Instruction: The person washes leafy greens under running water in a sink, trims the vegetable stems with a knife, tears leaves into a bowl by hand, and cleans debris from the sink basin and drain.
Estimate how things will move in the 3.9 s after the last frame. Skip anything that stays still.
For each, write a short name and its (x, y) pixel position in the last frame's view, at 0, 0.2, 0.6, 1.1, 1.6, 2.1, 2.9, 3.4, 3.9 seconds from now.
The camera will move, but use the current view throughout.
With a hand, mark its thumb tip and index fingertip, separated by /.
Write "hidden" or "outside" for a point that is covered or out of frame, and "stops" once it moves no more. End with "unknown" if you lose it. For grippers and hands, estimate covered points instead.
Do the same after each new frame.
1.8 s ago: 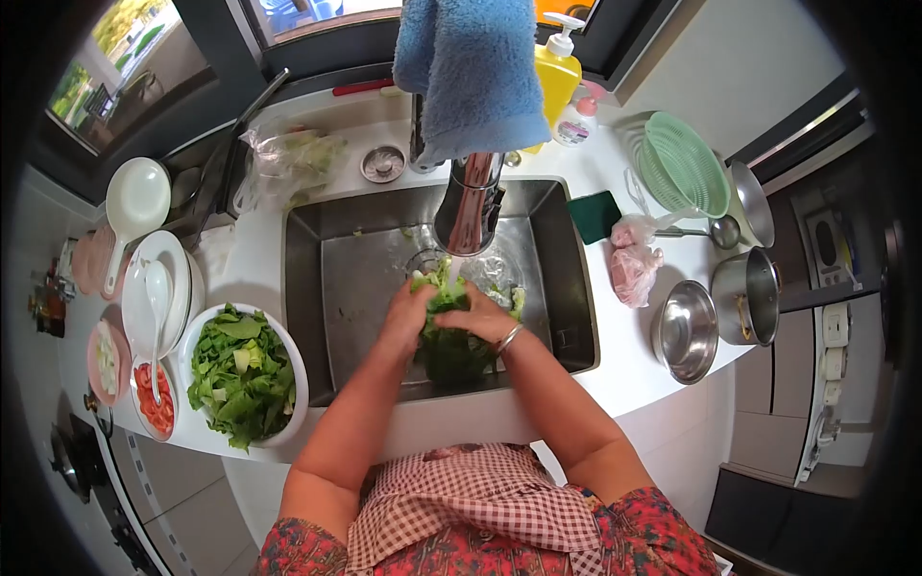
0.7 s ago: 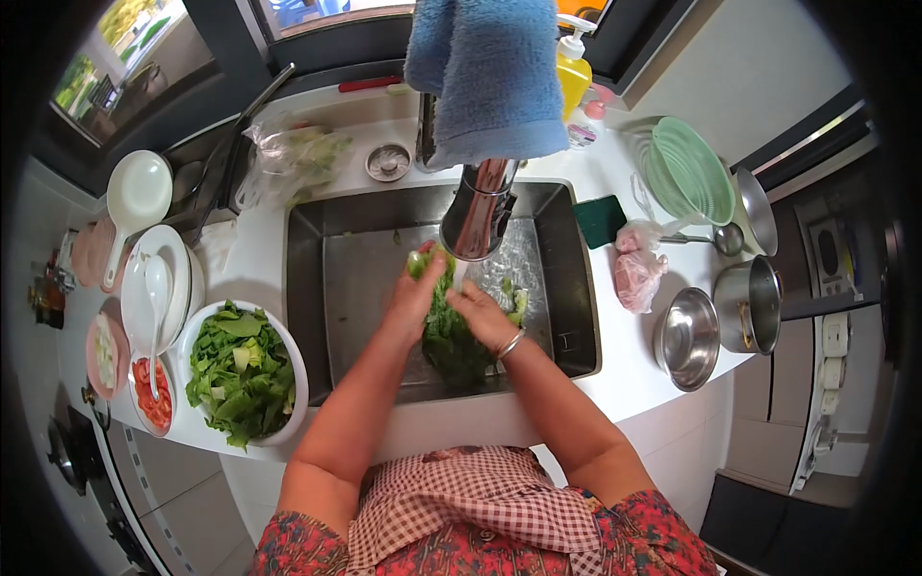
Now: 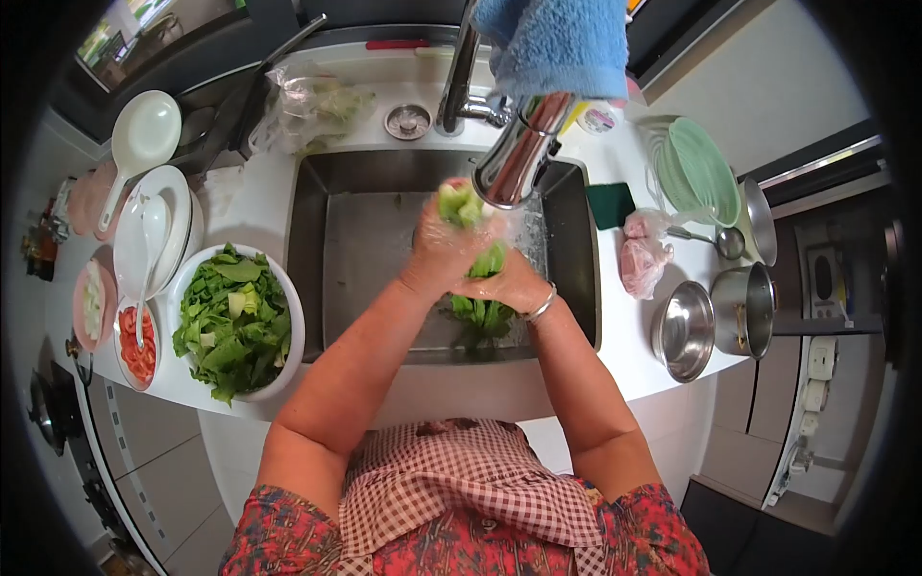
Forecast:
bunch of leafy greens: (475, 259) (470, 267) (442, 271) (412, 295) (392, 310) (394, 312) (443, 364) (420, 305) (372, 291)
left hand: (501, 226)/(484, 197) (486, 227)/(471, 198) (463, 251)/(451, 227) (432, 279)/(419, 258) (404, 280)/(391, 261) (402, 257)/(394, 241) (446, 346)/(427, 321) (226, 294)/(199, 266) (190, 299)/(189, 277)
right hand: (454, 291)/(455, 240) (448, 296)/(454, 251) (492, 230)/(503, 198) (462, 89)/(496, 66) (498, 99)/(513, 80) (390, 334)/(386, 270) (406, 286)/(413, 258) (405, 252)/(421, 254) (417, 200)/(418, 209)

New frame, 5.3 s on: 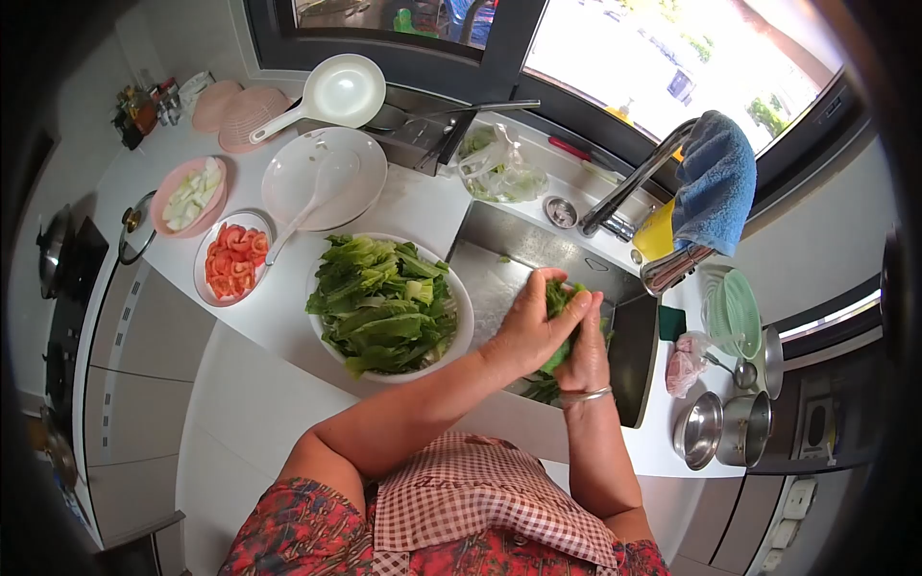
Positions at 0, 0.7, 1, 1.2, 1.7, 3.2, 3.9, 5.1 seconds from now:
bunch of leafy greens: (562, 320) (389, 296) (381, 301) stops
lettuce heart with thick pale stem: (542, 389) (542, 389) (542, 389) (556, 383) (546, 388) (546, 388) (562, 371) (568, 390)
left hand: (576, 297)/(556, 279) (420, 323)/(423, 266) (436, 323)/(424, 263) (432, 287)/(416, 239) (471, 346)/(478, 338) (391, 317)/(395, 298) (276, 337)/(280, 331) (354, 265)/(357, 259)
right hand: (599, 293)/(564, 286) (603, 300)/(587, 293) (595, 346)/(593, 349) (574, 364)/(585, 365) (556, 332)/(560, 332) (558, 354)/(560, 352) (550, 353)/(558, 343) (569, 389)/(581, 377)

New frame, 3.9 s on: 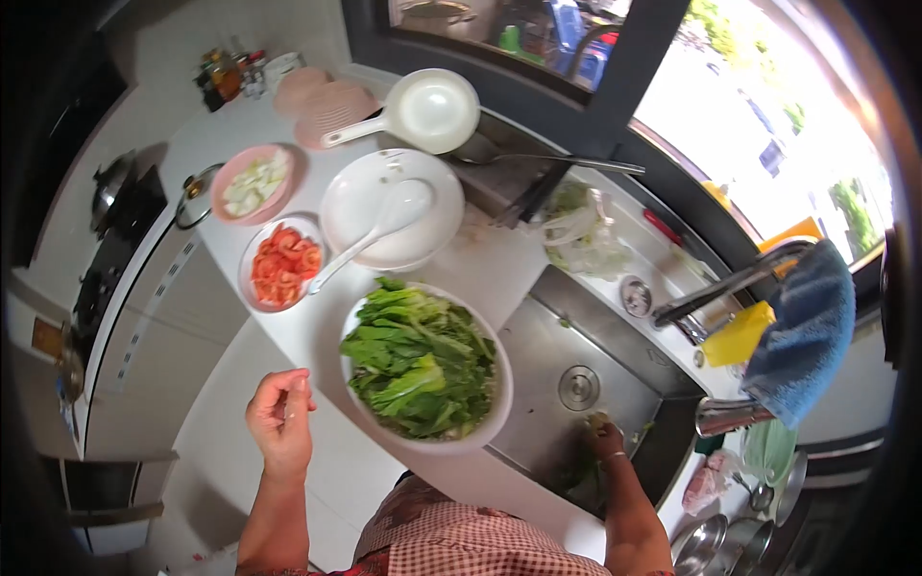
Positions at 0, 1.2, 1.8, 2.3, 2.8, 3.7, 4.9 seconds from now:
lettuce heart with thick pale stem: (589, 454) (587, 485) (590, 484) (590, 486) (584, 487) (633, 467) (619, 514)
small knife with pale green handle: (691, 264) (691, 264) (691, 264) hidden hidden (633, 387) (632, 494)
left hand: (299, 384)/(304, 378) (391, 351)/(396, 343) (603, 373)/(624, 347) (683, 277)/(686, 262) (659, 279)/(658, 263) (613, 390)/(611, 396) (605, 499)/(626, 494)
right hand: (584, 433)/(595, 424) (588, 485)/(604, 477) (591, 488)/(606, 478) (595, 491)/(609, 479) (599, 488)/(612, 477) (653, 461)/(650, 447) (638, 498)/(627, 487)

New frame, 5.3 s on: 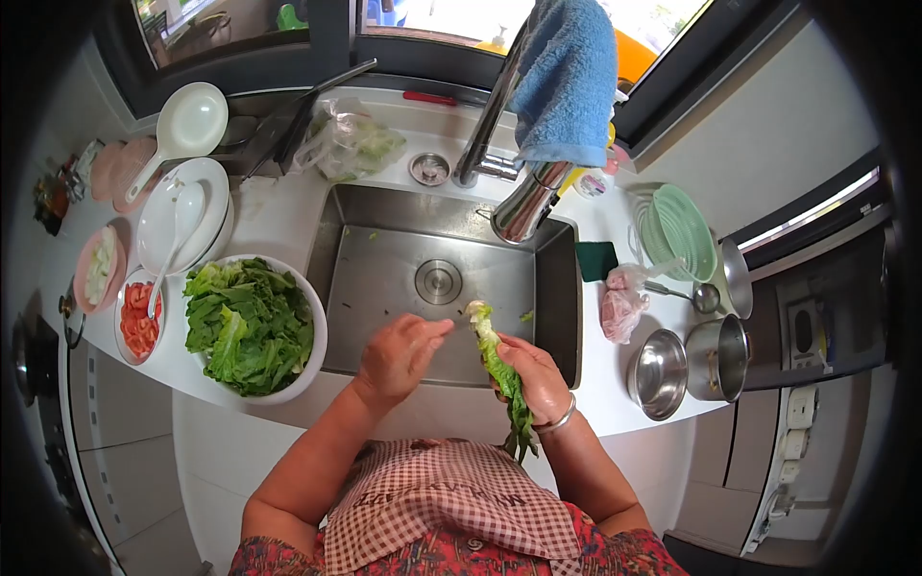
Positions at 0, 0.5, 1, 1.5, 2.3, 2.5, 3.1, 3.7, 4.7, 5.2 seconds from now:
lettuce heart with thick pale stem: (501, 372) (504, 358) (499, 358) (498, 358) (505, 355) (497, 356) (490, 356) (493, 359) (490, 350) (488, 349)
small knife with pale green handle: (458, 323) (442, 306) (407, 299) (449, 306) (452, 298) (449, 302) (462, 322) (448, 317) (413, 292) (443, 312)
left hand: (441, 345)/(453, 330) (429, 329)/(431, 314) (403, 319)/(403, 305) (432, 329)/(440, 314) (435, 324)/(441, 306) (439, 326)/(447, 309) (442, 341)/(453, 325) (437, 337)/(445, 318) (407, 313)/(410, 300) (430, 333)/(439, 320)
right hand: (503, 348)/(487, 341) (506, 333)/(489, 326) (501, 333)/(482, 326) (502, 331)/(479, 323) (507, 330)/(493, 313) (499, 336)/(484, 315) (485, 347)/(476, 347) (487, 341)/(477, 328) (485, 354)/(479, 342) (480, 358)/(479, 348)

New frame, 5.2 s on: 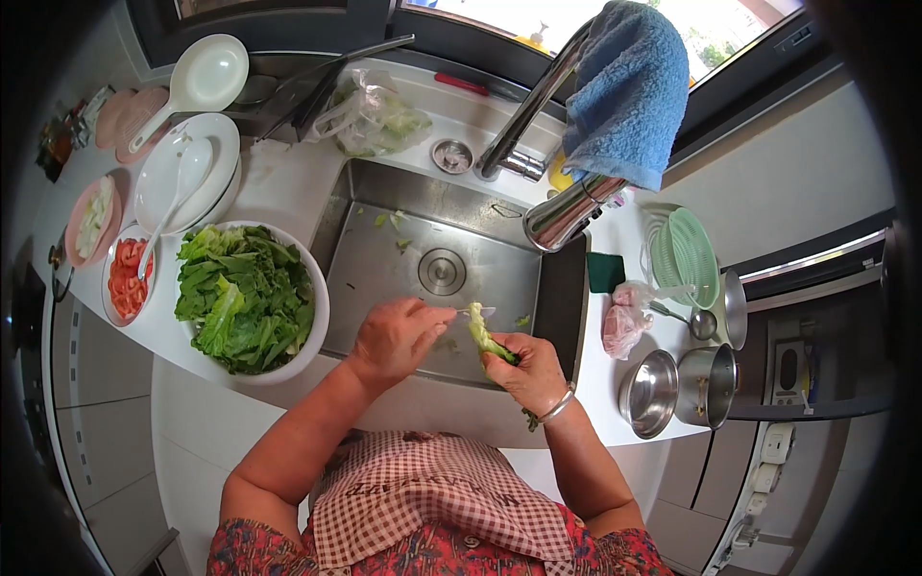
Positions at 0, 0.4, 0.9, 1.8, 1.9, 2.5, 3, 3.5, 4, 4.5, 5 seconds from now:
small knife with pale green handle: (462, 311) (434, 292) (478, 313) (472, 293) (460, 286) (484, 309) (415, 273) (469, 288) (488, 307) (482, 305) (418, 270)
left hand: (440, 329)/(451, 316) (421, 313)/(425, 298) (452, 328)/(462, 312) (451, 311)/(461, 292) (441, 304)/(447, 288) (463, 325)/(472, 308) (412, 283)/(413, 274) (452, 303)/(459, 288) (459, 317)/(470, 300) (459, 316)/(470, 303) (412, 283)/(414, 273)
right hand: (486, 360)/(485, 348) (502, 335)/(494, 321) (506, 326)/(486, 316) (500, 323)/(487, 307) (500, 325)/(487, 309) (514, 314)/(488, 310) (514, 317)/(492, 311) (510, 320)/(489, 309) (514, 312)/(496, 309) (514, 315)/(491, 317) (512, 323)/(494, 322)

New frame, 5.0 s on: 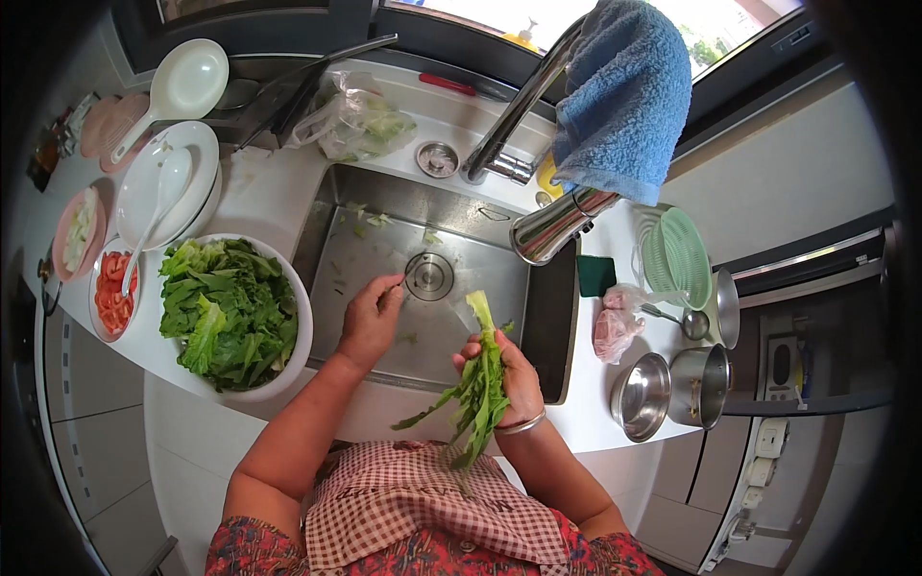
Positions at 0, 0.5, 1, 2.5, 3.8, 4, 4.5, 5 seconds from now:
lettuce heart with thick pale stem: (484, 374) (492, 376) (498, 385) (507, 388) (498, 380) (499, 354) (474, 343) (419, 309)
small knife with pale green handle: (403, 279) (466, 327) (399, 283) (427, 287) (418, 307) (423, 311) (393, 317) (360, 351)
left hand: (397, 293)/(399, 282) (439, 339)/(453, 324) (400, 295)/(401, 283) (413, 308)/(419, 290) (414, 317)/(428, 308) (414, 319)/(423, 302) (417, 334)/(416, 328) (381, 353)/(388, 336)
right hand: (500, 334)/(481, 333) (489, 341)/(469, 328) (496, 350)/(475, 335) (496, 354)/(469, 338) (496, 353)/(479, 329) (489, 348)/(492, 315) (472, 350)/(473, 334) (496, 340)/(484, 334)

